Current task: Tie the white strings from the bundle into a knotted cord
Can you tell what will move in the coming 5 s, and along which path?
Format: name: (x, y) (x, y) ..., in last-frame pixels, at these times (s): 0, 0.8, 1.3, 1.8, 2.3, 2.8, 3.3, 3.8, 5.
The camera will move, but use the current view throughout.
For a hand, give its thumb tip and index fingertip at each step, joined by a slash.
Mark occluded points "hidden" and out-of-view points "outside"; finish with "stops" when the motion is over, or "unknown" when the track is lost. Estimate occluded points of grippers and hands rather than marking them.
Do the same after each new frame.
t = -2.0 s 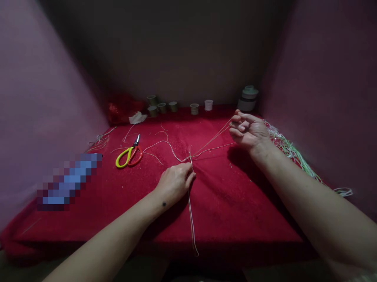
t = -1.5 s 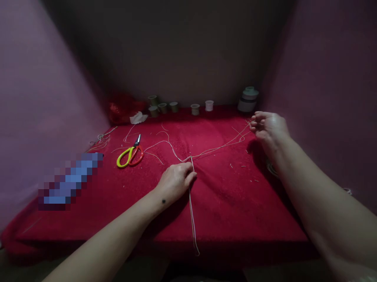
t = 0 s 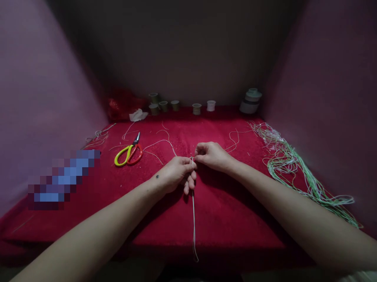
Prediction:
left hand: (198, 167)/(197, 172) (197, 168)/(197, 170) (197, 168)/(197, 171) (198, 168)/(198, 171) (187, 159)/(190, 161) (204, 173)/(205, 175) (168, 166)/(163, 174) (181, 159)/(178, 162) (185, 156)/(185, 153)
right hand: (199, 158)/(197, 158) (199, 156)/(197, 157) (202, 156)/(200, 157) (200, 159)/(199, 157) (198, 156)/(203, 161) (197, 153)/(195, 156) (202, 153)/(202, 153) (194, 161)/(197, 165) (198, 161)/(202, 165)

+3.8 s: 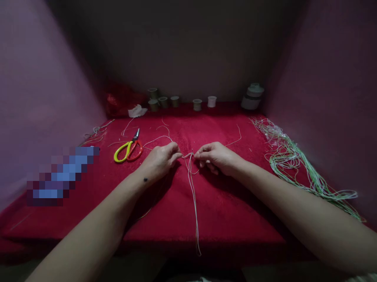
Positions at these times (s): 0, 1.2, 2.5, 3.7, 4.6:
left hand: (182, 155)/(179, 158) (186, 151)/(186, 149) (194, 162)/(194, 164) (194, 175)/(190, 177) (195, 163)/(189, 167)
right hand: (196, 157)/(199, 161) (200, 157)/(204, 160) (195, 153)/(200, 160) (237, 120)/(238, 119) (236, 124)/(235, 116)

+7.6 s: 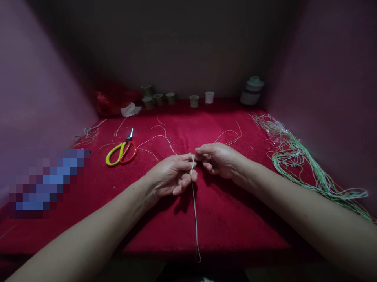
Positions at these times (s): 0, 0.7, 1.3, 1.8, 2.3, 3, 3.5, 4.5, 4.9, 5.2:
left hand: (195, 166)/(204, 160) (180, 164)/(176, 168) (179, 152)/(178, 154) (189, 156)/(186, 158) (187, 153)/(185, 151) (196, 166)/(191, 174) (191, 167)/(189, 170) (195, 159)/(196, 163) (197, 162)/(193, 165) (199, 163)/(194, 166)
right hand: (197, 151)/(199, 156) (200, 149)/(205, 152) (198, 150)/(199, 150) (198, 156)/(191, 153) (195, 155)/(196, 157) (208, 140)/(210, 139) (230, 122)/(233, 120) (195, 154)/(197, 155) (199, 150)/(198, 150) (200, 151)/(197, 152)

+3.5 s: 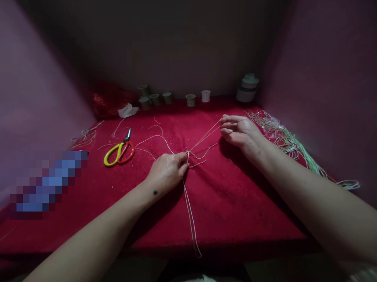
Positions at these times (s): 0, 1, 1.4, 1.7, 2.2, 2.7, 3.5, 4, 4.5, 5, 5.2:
left hand: (187, 164)/(186, 168) (190, 156)/(192, 160) (193, 160)/(188, 163) (195, 160)/(190, 163) (194, 160)/(190, 164) (183, 155)/(183, 161) (180, 154)/(178, 157) (184, 153)/(179, 157) (152, 124)/(149, 124) (139, 122)/(138, 123) (134, 146)/(125, 145)
right hand: (224, 120)/(228, 118) (192, 152)/(194, 153) (195, 148)/(195, 148) (196, 149)/(193, 150) (194, 150)/(193, 152) (193, 150)/(191, 150) (195, 152)/(191, 152) (193, 154)/(186, 152) (194, 158)/(185, 158) stops

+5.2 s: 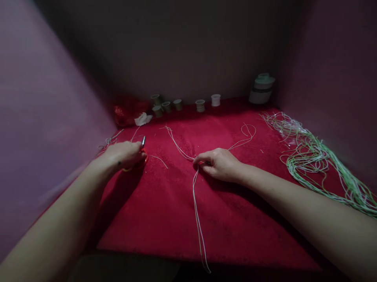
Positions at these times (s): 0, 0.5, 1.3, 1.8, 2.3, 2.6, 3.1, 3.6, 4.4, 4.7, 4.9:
scissors with yellow and red handles: (135, 157) (155, 142) (166, 148) stops
left hand: (148, 153)/(140, 152) (151, 150)/(149, 143) (205, 173)/(202, 182) (198, 170)/(192, 179) (204, 172)/(199, 182) (203, 173)/(200, 182) (199, 174)/(205, 177) (200, 169)/(210, 153) (208, 175)/(212, 174) (214, 178)/(219, 172) (211, 187)/(209, 190)
right hand: (202, 166)/(195, 165) (206, 162)/(203, 157) (206, 162)/(205, 164) (203, 160)/(200, 161) (203, 161)/(200, 162) (204, 162)/(203, 164) (202, 164)/(208, 168) (203, 152)/(201, 154) (201, 155)/(195, 154) stops

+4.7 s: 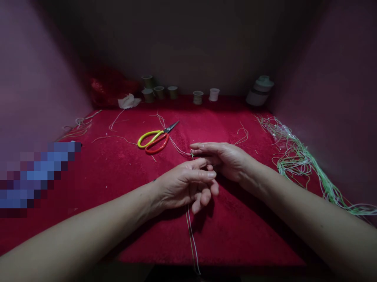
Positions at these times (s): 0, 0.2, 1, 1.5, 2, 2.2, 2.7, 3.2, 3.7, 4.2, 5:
left hand: (216, 177)/(220, 170) (214, 187)/(212, 191) (174, 160)/(178, 152) (178, 166)/(178, 167) (191, 165)/(194, 165) (196, 170)/(193, 167) (194, 166)/(193, 160) (188, 162)/(189, 158) (180, 155)/(182, 151) (181, 167)/(185, 168) (177, 168)/(190, 166)
right hand: (200, 149)/(192, 147) (202, 149)/(193, 147) (199, 161)/(198, 165) (197, 166)/(197, 171) (196, 164)/(199, 173) (198, 164)/(194, 168) (200, 164)/(194, 166) (202, 163)/(196, 161) (206, 165)/(194, 166) (196, 167)/(189, 165) (196, 166)/(190, 164)

